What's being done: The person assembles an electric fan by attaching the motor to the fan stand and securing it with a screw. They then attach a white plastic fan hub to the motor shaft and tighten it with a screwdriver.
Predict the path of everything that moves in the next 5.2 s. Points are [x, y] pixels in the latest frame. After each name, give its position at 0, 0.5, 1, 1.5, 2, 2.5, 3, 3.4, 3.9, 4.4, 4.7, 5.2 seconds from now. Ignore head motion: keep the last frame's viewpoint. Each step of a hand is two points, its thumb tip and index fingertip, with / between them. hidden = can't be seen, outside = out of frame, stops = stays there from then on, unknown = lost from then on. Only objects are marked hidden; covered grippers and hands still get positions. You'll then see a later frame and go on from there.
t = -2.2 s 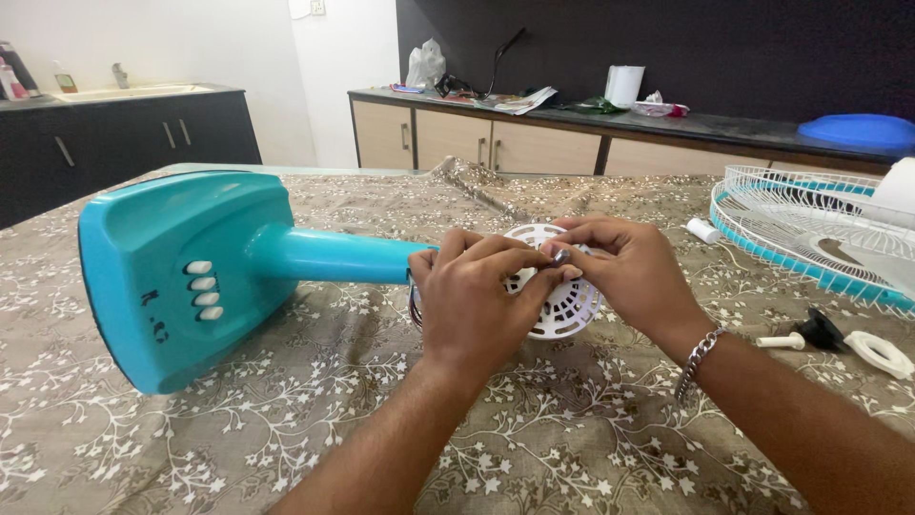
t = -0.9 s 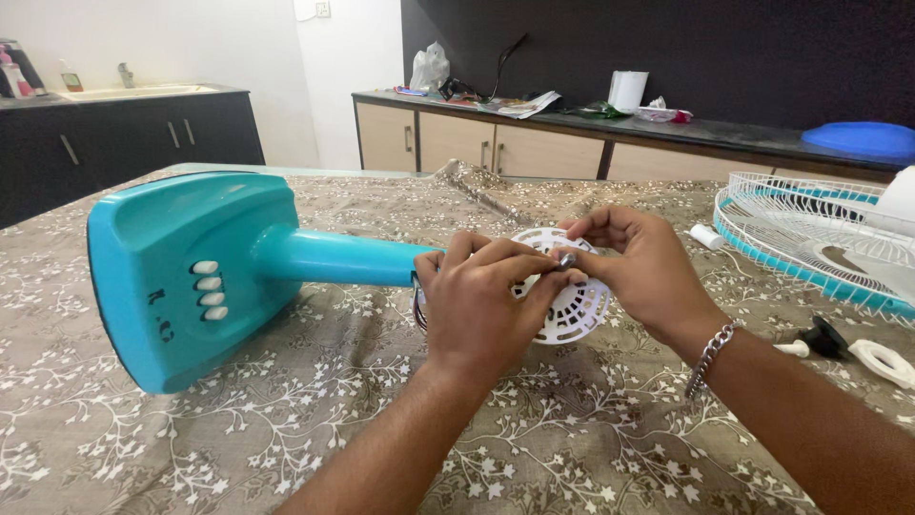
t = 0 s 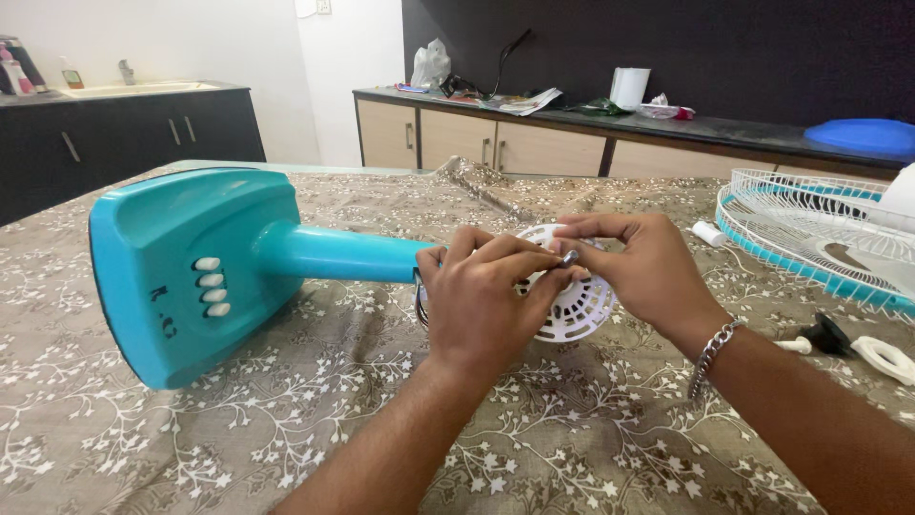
right hand: [570, 249]/[559, 235] [571, 242]/[557, 235] [568, 234]/[555, 235] [572, 249]/[559, 235] [559, 247]/[554, 230] [568, 267]/[558, 233] stops

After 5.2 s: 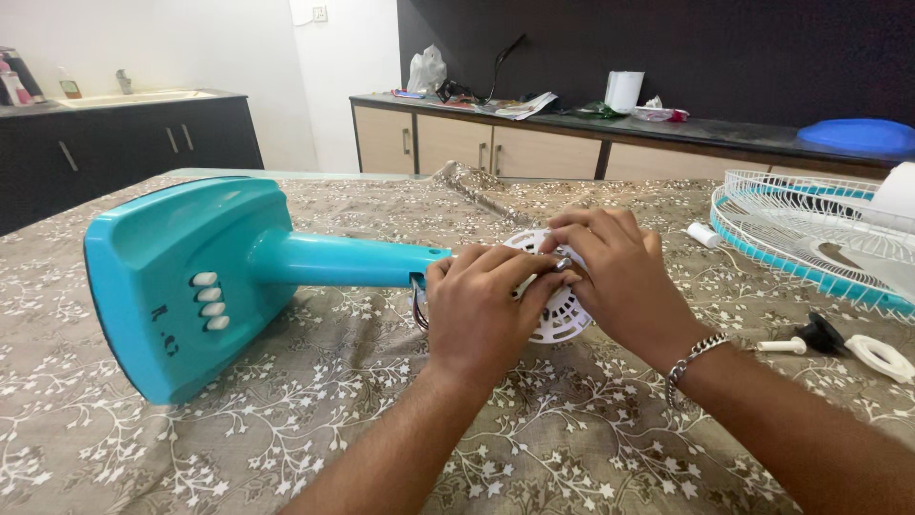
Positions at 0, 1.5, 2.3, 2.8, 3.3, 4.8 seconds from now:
round white slotted plastic fan hub: [545, 285] [561, 269] [550, 274] stops
right hand: [559, 272]/[555, 248] [587, 271]/[572, 277] [581, 277]/[562, 273] [575, 281]/[558, 280] [580, 286]/[563, 287] [574, 288]/[571, 297]

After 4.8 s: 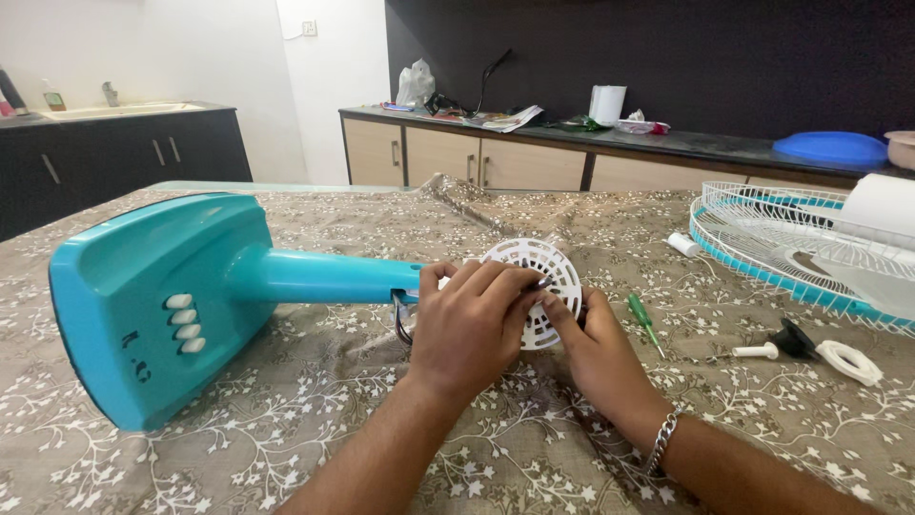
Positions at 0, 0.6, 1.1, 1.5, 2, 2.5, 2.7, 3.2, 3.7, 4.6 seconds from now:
right hand: [554, 298]/[553, 306] [557, 297]/[556, 305] [606, 254]/[594, 229] [567, 269]/[562, 255] [549, 262]/[544, 250] [546, 269]/[543, 256] [542, 272]/[543, 263] [536, 272]/[535, 263] [536, 274]/[532, 263] [541, 292]/[534, 271]

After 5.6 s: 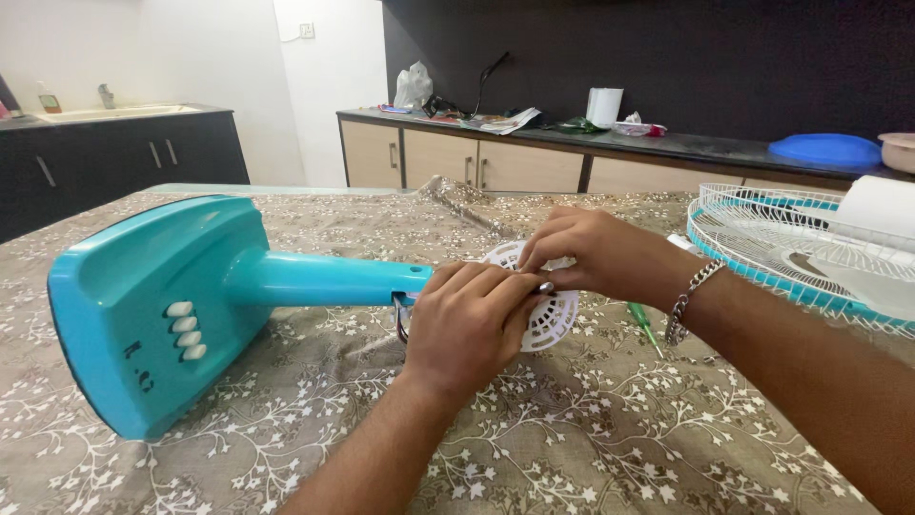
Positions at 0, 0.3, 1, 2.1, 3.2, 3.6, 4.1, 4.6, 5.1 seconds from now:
green-handled screwdriver: [643, 325] [643, 325] [643, 325] [643, 325] [650, 318] [604, 210] [566, 243] [562, 245] [549, 243]
right hand: [538, 294]/[528, 274] [538, 292]/[528, 275] [532, 283]/[530, 269] [535, 274]/[547, 260] [628, 318]/[644, 317] [614, 205]/[617, 203] [568, 242]/[576, 222] [560, 248]/[572, 227] [548, 253]/[552, 193]

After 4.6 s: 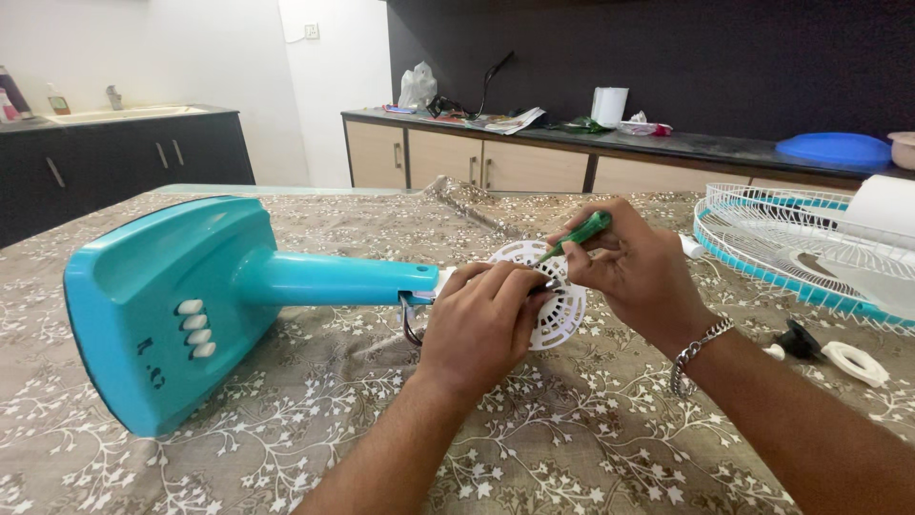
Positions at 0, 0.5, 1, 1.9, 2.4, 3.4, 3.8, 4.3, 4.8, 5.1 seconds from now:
green-handled screwdriver: [568, 240] [555, 238] [556, 243] [550, 246] [541, 250] [601, 245] [597, 258] [592, 272] [615, 199] [576, 227]
right hand: [564, 245]/[576, 225] [553, 250]/[556, 190] [552, 254]/[548, 214] [539, 260]/[541, 204] [552, 259]/[546, 228] [560, 297]/[574, 210] [550, 366]/[549, 236] [553, 337]/[564, 228] [601, 217]/[600, 188] [586, 223]/[587, 203]

